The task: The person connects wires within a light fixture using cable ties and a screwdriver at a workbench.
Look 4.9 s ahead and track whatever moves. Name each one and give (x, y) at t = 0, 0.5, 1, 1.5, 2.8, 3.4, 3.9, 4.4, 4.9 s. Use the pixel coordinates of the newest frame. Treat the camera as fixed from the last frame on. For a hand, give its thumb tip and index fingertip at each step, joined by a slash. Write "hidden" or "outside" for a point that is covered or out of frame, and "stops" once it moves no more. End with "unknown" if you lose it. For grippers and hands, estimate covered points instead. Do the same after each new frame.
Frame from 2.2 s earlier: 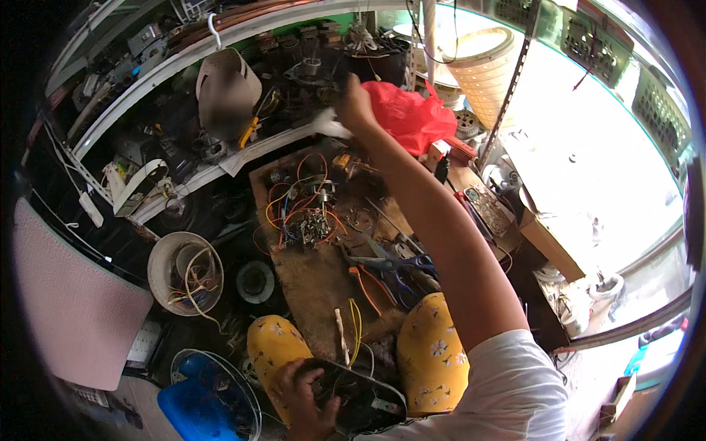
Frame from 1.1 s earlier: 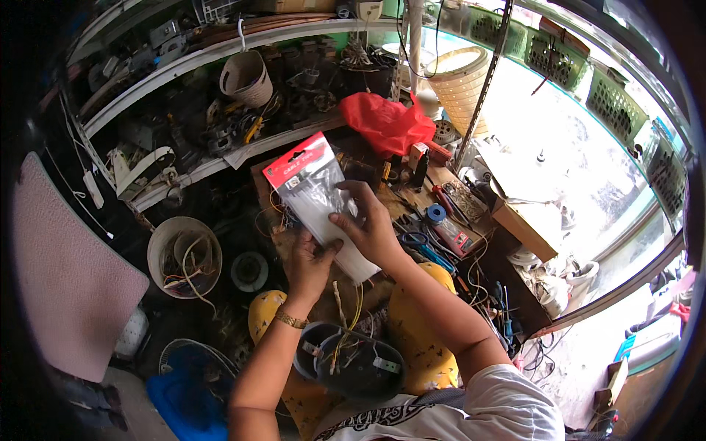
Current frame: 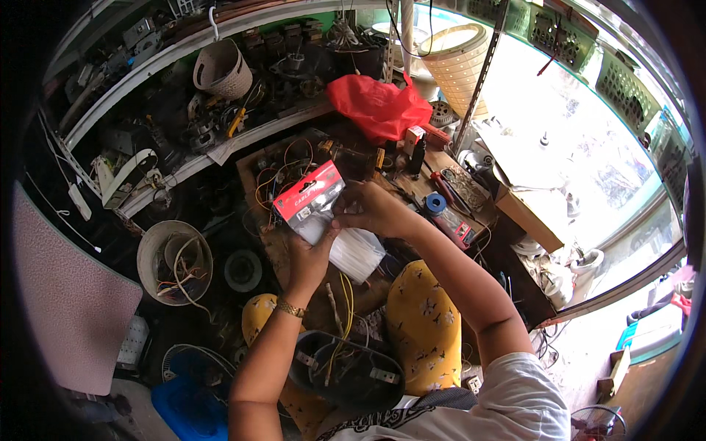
clear bag of cable ties with red header: (329, 223) (326, 220) (305, 179) stops
white cable tie: hidden (405, 178) (364, 211) (354, 300) (359, 356) (343, 359) (328, 361) (345, 356) (347, 359)
left hand: (338, 223)/(333, 214) (323, 211)/(318, 208) (348, 197)/(350, 198) (335, 303)/(331, 309) (318, 355)/(323, 352) (324, 354)/(328, 350) (312, 359)/(307, 356) (339, 359)/(337, 353) (336, 362)/(339, 355)
right hand: (334, 225)/(336, 213) (407, 158)/(393, 155) (375, 221)/(376, 216) (386, 305)/(387, 300) (374, 352)/(386, 346) (373, 356)/(374, 347) (378, 368)/(371, 359) (357, 361)/(353, 330) (360, 358)/(358, 312)

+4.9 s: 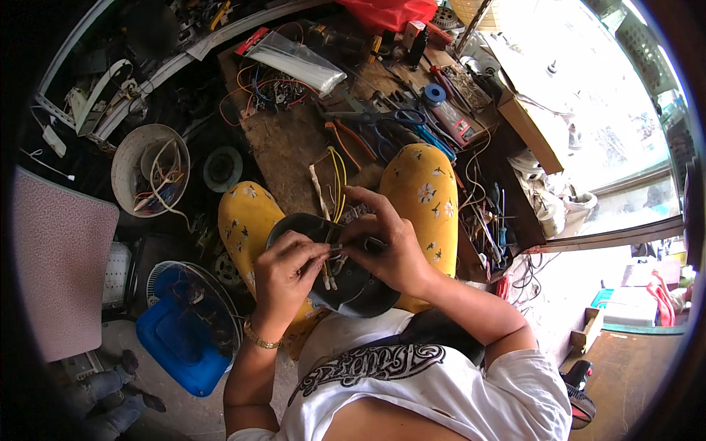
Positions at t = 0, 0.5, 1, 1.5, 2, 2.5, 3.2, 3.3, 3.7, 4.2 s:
white cable tie: (334, 249) (336, 251) (334, 252) (360, 243) (345, 257) (346, 258) (288, 209) (288, 211) (286, 218) (277, 207)
blue-handled scissors: (386, 119) (386, 119) (386, 119) (386, 119) (386, 119) (386, 119) (364, 121) (365, 120) (364, 119) (358, 119)
left hand: (321, 254)/(324, 245) (325, 253)/(329, 244) (332, 255)/(332, 244) (322, 264)/(319, 255) (325, 268)/(332, 259) (327, 268)/(328, 262) (307, 249)/(308, 245) (305, 249)/(305, 245) (304, 243)/(305, 242) (296, 234)/(296, 233)
right hand: (349, 249)/(349, 186) (347, 250)/(346, 185) (349, 253)/(349, 245) (397, 217)/(394, 219) (385, 215)/(380, 213) (390, 227)/(386, 226) (385, 143)/(385, 113) (383, 139)/(384, 112) (381, 144)/(361, 103) (384, 146)/(365, 100)

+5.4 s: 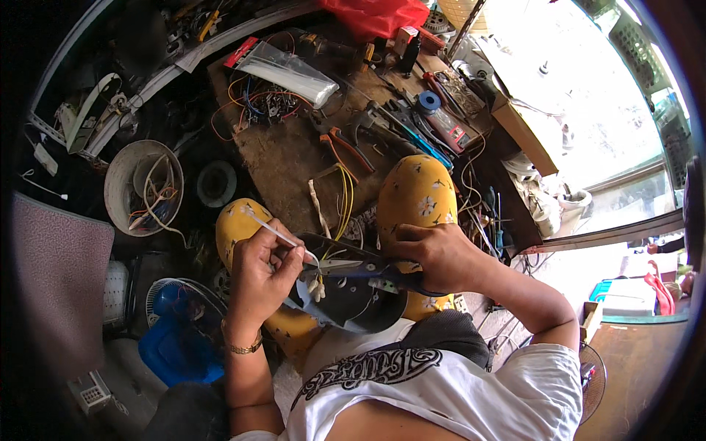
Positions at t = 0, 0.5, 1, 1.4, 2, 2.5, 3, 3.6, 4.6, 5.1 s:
blue-handled scissors: (377, 271) (377, 268) (381, 126) (387, 132) stops
left hand: (300, 247)/(297, 248) (287, 237)/(283, 239) (312, 294)/(292, 290) (326, 301)/(313, 297) (327, 287)/(314, 287) (329, 270)/(331, 244) (327, 271)/(332, 248) (334, 291)/(328, 278) (361, 278)/(345, 267) (360, 280)/(347, 268)
right hand: (405, 280)/(392, 255) (404, 283)/(389, 254) (405, 144)/(387, 124) (345, 217)/(325, 212) (358, 213)/(351, 214) (358, 214)/(349, 213) (360, 211)/(353, 208) (365, 208)/(357, 201) (384, 227)/(376, 220) (387, 222)/(382, 214)

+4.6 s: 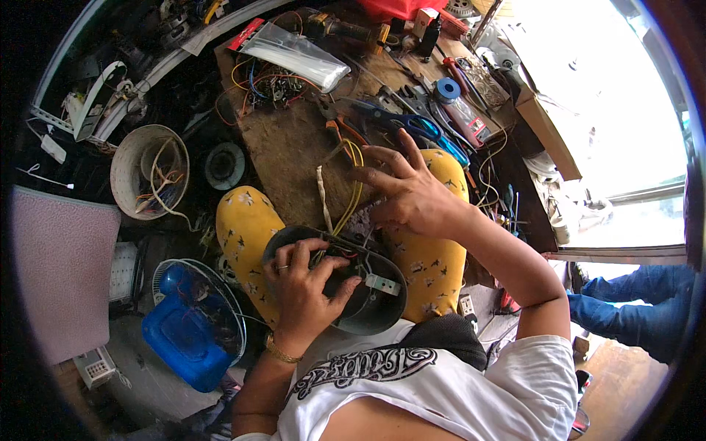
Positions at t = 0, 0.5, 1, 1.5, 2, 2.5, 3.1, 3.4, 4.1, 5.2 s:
left hand: (357, 279)/(342, 266) (357, 280)/(344, 266) (339, 266)/(336, 253) (320, 274)/(317, 259) (319, 284)/(308, 274) (313, 278)/(308, 266) (326, 288)/(308, 265) (319, 281)/(310, 267) (315, 278)/(304, 272) (314, 285)/(306, 275)
right hand: (388, 226)/(379, 217) (391, 220)/(386, 212) (395, 220)/(392, 213) (388, 214)/(381, 202) (346, 205)/(359, 194) (338, 203)/(341, 207) (344, 189)/(345, 191) (346, 190)/(345, 181) (347, 201)/(355, 155) (328, 268)/(319, 261)

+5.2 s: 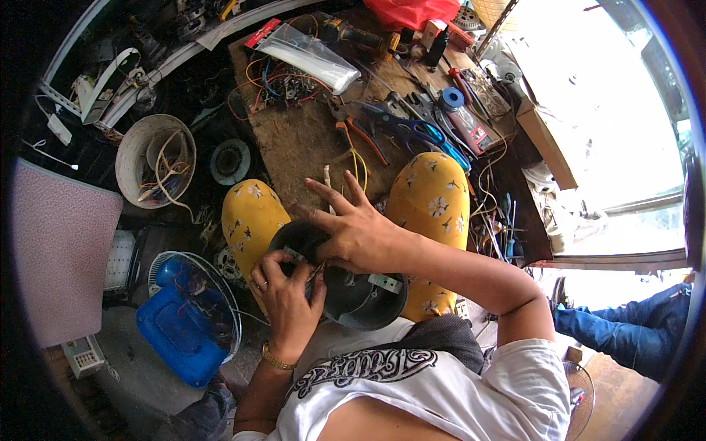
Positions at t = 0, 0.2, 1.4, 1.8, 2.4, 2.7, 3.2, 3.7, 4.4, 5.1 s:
clear bag of cable ties with red header: (306, 56) (306, 56) (306, 56) (306, 56) (306, 56) (306, 56) (287, 55) (303, 50) (302, 59) (308, 60)
left hand: (318, 278)/(311, 269) (317, 279)/(312, 270) (320, 285)/(315, 271) (320, 284)/(312, 268) (323, 283)/(312, 282) (323, 283)/(311, 277) (330, 301)/(317, 287) (254, 145)/(239, 131) (278, 53)/(258, 39) (264, 30)/(226, 26)
right hand: (333, 262)/(324, 255) (335, 263)/(325, 255) (336, 261)/(325, 254) (331, 267)/(321, 255) (400, 98)/(396, 91) (403, 75)/(402, 73) (309, 51)/(304, 48) (297, 42)/(298, 43) (289, 44)/(290, 39) outside

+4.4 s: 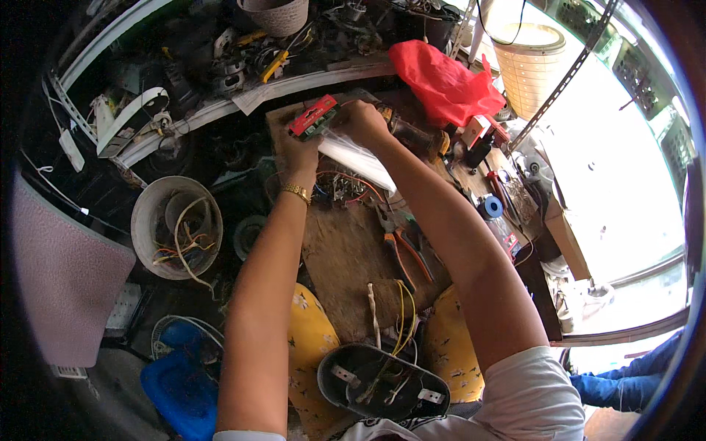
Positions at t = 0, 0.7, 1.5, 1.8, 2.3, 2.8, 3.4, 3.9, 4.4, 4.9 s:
clear bag of cable ties with red header: (347, 149) (358, 157) (361, 178) stops
white cable tie: hidden (388, 99) (436, 374) (432, 366) (404, 365) (403, 367) (412, 363) (398, 368) (376, 364) (361, 362)
left hand: (322, 137)/(302, 116) (314, 113)/(272, 97) (398, 380)/(400, 390) (378, 383)/(382, 383) (348, 383)/(353, 377) (349, 385)/(351, 384) (352, 388)/(353, 385) (349, 386)/(345, 387) (349, 365)/(357, 356) (339, 356)/(345, 343)
right hand: (334, 128)/(334, 122) (417, 53)/(405, 51) (424, 381)/(418, 374) (416, 384)/(407, 381) (399, 385)/(395, 377) (394, 383)/(389, 378) (400, 382)/(394, 378) (392, 380)/(388, 375) (377, 372)/(366, 361) (370, 361)/(363, 359)

